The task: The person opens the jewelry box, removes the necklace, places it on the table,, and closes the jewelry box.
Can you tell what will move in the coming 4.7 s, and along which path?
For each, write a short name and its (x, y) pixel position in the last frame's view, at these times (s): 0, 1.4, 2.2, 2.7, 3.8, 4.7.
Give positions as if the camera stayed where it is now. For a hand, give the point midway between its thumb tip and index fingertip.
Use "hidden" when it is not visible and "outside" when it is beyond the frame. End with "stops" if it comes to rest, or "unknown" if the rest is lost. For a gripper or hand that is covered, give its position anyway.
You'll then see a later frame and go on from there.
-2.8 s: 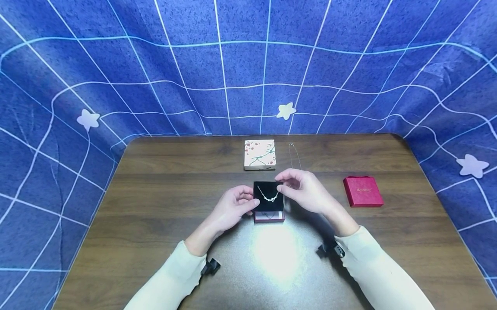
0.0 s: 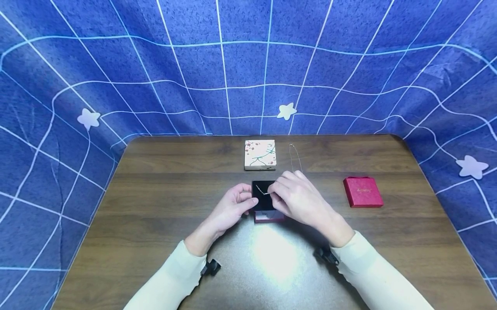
silver necklace with pendant: (266, 193) (260, 180) (258, 179) (260, 177) (273, 173) (280, 172)
right hand: (267, 194) (256, 177) (254, 176) (257, 176) (269, 172) (276, 172)

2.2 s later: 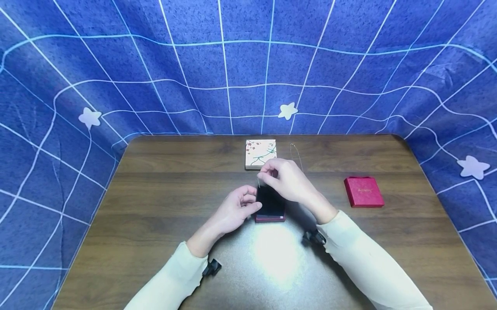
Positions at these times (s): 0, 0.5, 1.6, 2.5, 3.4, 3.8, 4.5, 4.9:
silver necklace with pendant: (259, 178) (262, 177) (274, 173) (281, 172) (288, 171) (290, 170) (282, 170) (279, 169)
right hand: (255, 176) (258, 175) (270, 172) (277, 172) (285, 171) (287, 170) (279, 169) (275, 170)

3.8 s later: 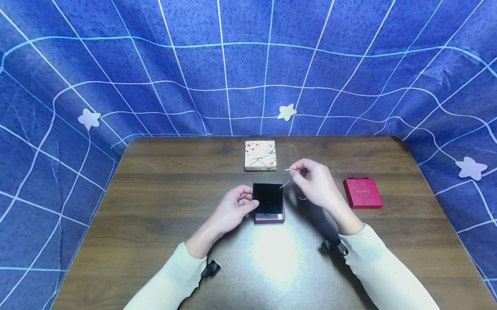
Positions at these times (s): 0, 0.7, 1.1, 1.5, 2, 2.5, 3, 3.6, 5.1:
silver necklace with pendant: (289, 171) (282, 171) (278, 170) (275, 171) (273, 171) (275, 171) (277, 169) (285, 163) (335, 136)
right hand: (286, 171) (278, 170) (274, 171) (272, 171) (271, 170) (273, 171) (276, 169) (284, 164) (344, 117)

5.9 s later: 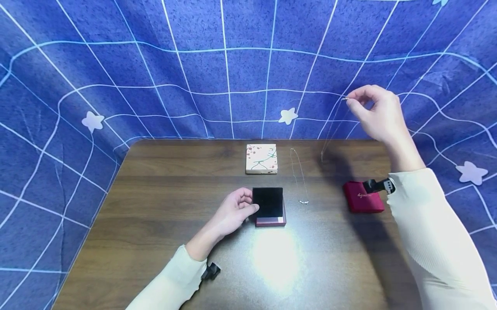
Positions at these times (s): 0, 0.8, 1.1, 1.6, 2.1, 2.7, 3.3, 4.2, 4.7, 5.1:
silver necklace with pendant: (334, 121) (322, 141) (320, 150) (321, 157) (320, 165) (320, 171) (321, 175) stops
right hand: (343, 99) (326, 125) (325, 139) (325, 153) (326, 167) (324, 180) (323, 194) (324, 202) stops

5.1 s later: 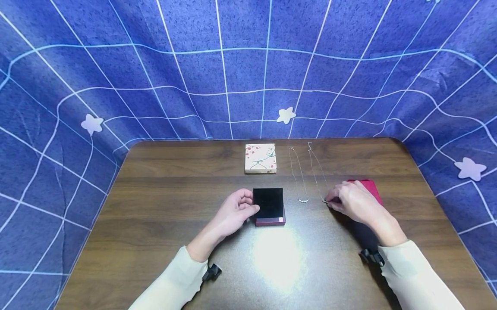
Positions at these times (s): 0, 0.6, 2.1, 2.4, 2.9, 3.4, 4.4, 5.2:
right hand: (323, 204) (319, 199) (277, 198) (276, 199) (278, 201) (282, 201) (284, 204) (280, 205)

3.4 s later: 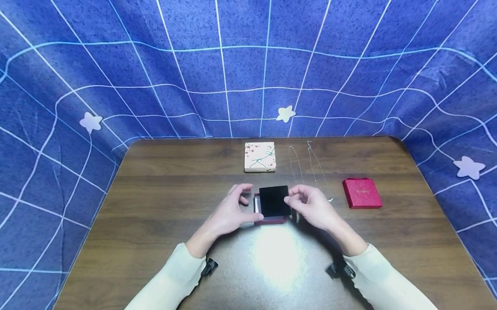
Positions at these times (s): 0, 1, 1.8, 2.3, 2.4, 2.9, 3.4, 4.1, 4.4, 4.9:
right hand: (281, 200) (283, 203) (280, 204) (277, 204) (277, 204) (275, 206) (274, 206) (270, 208) stops

